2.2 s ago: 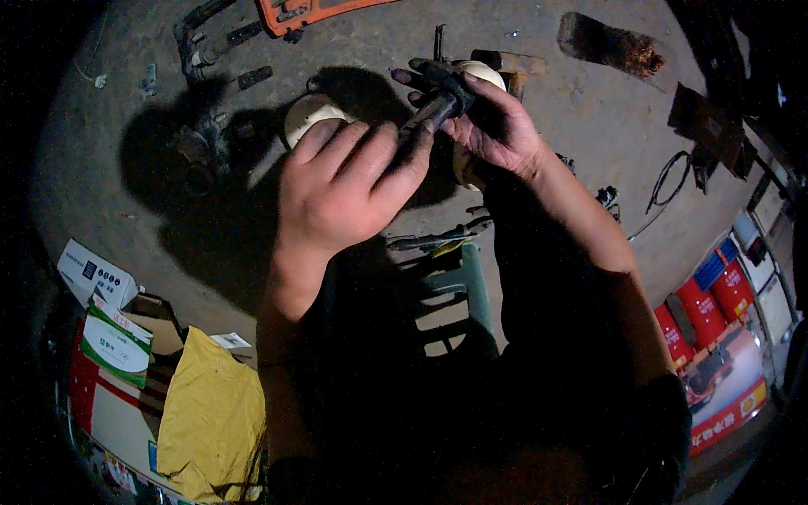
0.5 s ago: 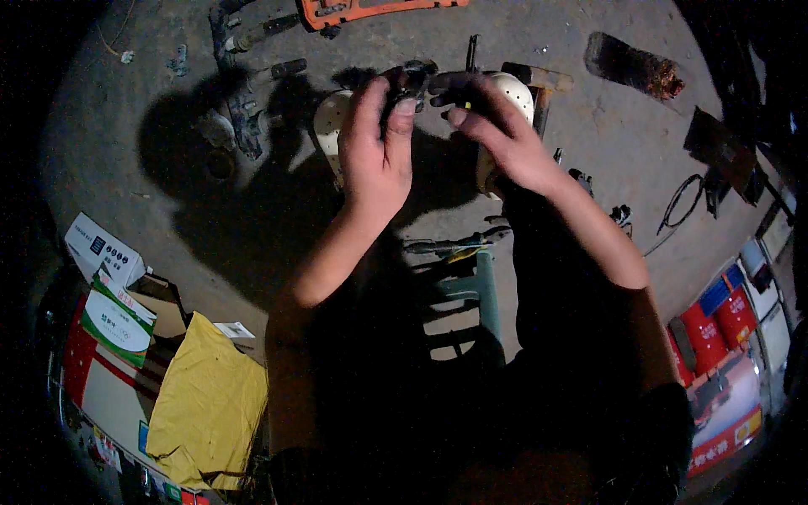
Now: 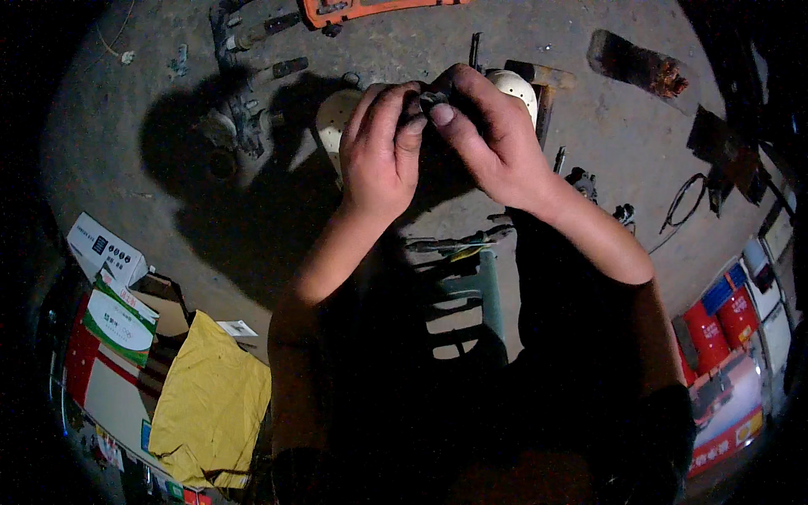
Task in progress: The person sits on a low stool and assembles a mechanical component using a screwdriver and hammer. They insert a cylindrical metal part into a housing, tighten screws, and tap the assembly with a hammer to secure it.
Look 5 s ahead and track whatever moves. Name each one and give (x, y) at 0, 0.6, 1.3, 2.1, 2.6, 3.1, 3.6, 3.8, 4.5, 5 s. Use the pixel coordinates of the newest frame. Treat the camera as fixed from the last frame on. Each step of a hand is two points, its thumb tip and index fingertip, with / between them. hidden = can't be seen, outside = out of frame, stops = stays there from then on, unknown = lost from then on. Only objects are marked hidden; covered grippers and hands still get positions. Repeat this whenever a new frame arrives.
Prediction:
dark cylindrical metal shaft: (428, 104) (427, 104) (431, 52) (394, 67) (390, 69) (386, 78) (386, 85) stops
black-handled screwdriver: hidden hidden hidden (461, 95) (448, 87) (448, 90) (447, 96) (442, 89) (430, 45) (430, 91)
left hand: (424, 115)/(413, 85) (417, 112)/(419, 73) (434, 55)/(430, 43) (379, 87)/(378, 60) (375, 89)/(369, 66) (361, 89)/(358, 87) (367, 98)/(360, 93) (358, 95)/(360, 93) (360, 96)/(359, 96) (369, 103)/(365, 103)
right hand: (434, 116)/(445, 102) (448, 100)/(435, 92) (451, 101)/(453, 88) (478, 116)/(480, 95) (460, 110)/(458, 90) (465, 113)/(452, 95) (467, 117)/(443, 94) (457, 105)/(444, 93) (445, 42)/(456, 38) (440, 116)/(432, 105)

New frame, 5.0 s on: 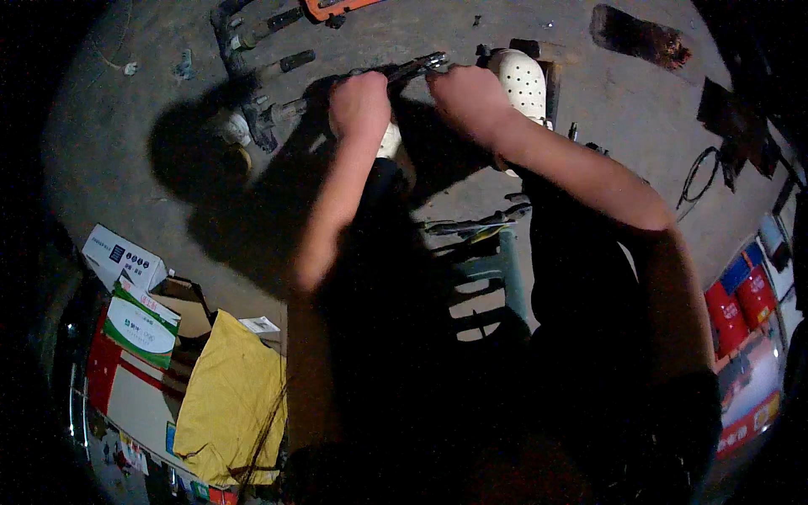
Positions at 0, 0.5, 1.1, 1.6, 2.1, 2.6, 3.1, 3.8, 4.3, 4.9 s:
dark cylindrical metal shaft: (395, 73) (400, 84) (409, 83) (411, 87) (404, 81) (405, 87) (402, 88) (417, 83) stops
black-handled screwdriver: (438, 73) (446, 85) hidden hidden hidden (480, 77) (473, 83) (494, 109) stops
left hand: (379, 89)/(374, 90) (391, 88)/(380, 85) (396, 101)/(401, 89) (400, 110)/(407, 93) (398, 98)/(396, 88) (400, 105)/(394, 93) (391, 100)/(386, 93) (395, 94)/(396, 89) (406, 95)/(398, 93) (422, 90)/(400, 89)
right hand: (450, 97)/(441, 87) (448, 99)/(456, 88) (453, 47)/(458, 40) (454, 70)/(455, 62) (443, 46)/(435, 37) (490, 90)/(487, 75) (488, 90)/(481, 76) (504, 119)/(494, 100) (495, 115)/(487, 97) (491, 115)/(482, 97)

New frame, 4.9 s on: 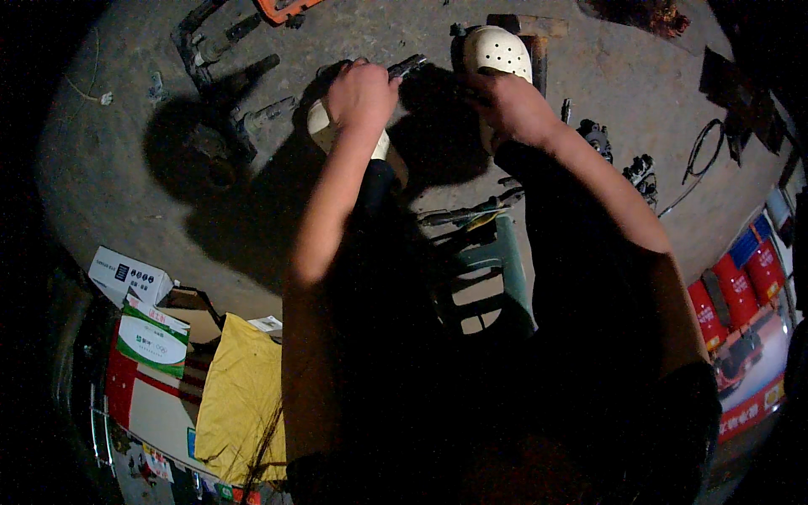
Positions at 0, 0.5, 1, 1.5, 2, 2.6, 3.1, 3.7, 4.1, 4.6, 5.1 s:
black-handled screwdriver: (470, 92) (471, 82) (450, 71) (423, 84) (420, 104) (414, 106) (444, 100) (450, 91) (447, 96) (448, 94) (451, 100)
left hand: (398, 80)/(375, 81) (395, 81)/(378, 80) (391, 86)/(374, 79) stops
right hand: (472, 99)/(462, 81) (483, 95)/(473, 78) (456, 77)/(454, 65) (439, 108)/(435, 98) (440, 131)/(436, 116) (411, 126)/(418, 120) (455, 115)/(456, 101) (461, 109)/(464, 95) (455, 113)/(459, 103) (455, 115)/(456, 102) (458, 110)/(464, 103)

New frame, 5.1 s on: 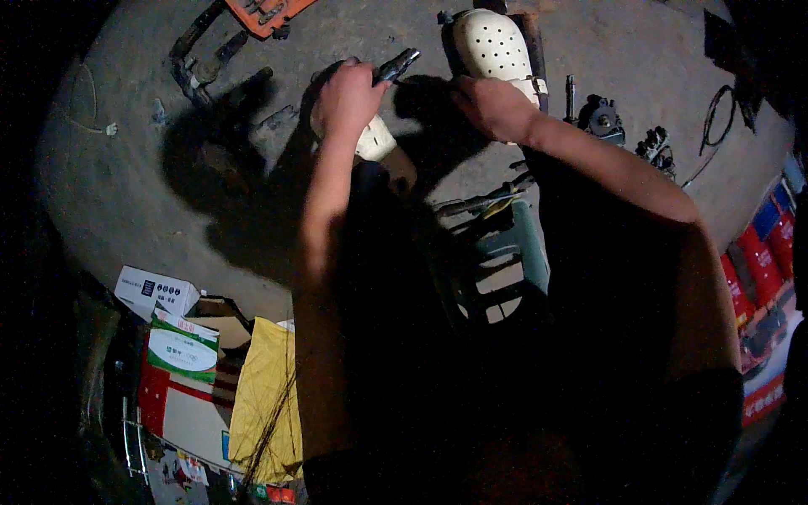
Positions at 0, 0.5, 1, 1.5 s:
black-handled screwdriver: (448, 88) (447, 82) (425, 76) (422, 92)
right hand: (456, 98)/(462, 90) (456, 96)/(460, 91) (429, 88)/(435, 87) (420, 97)/(437, 106)

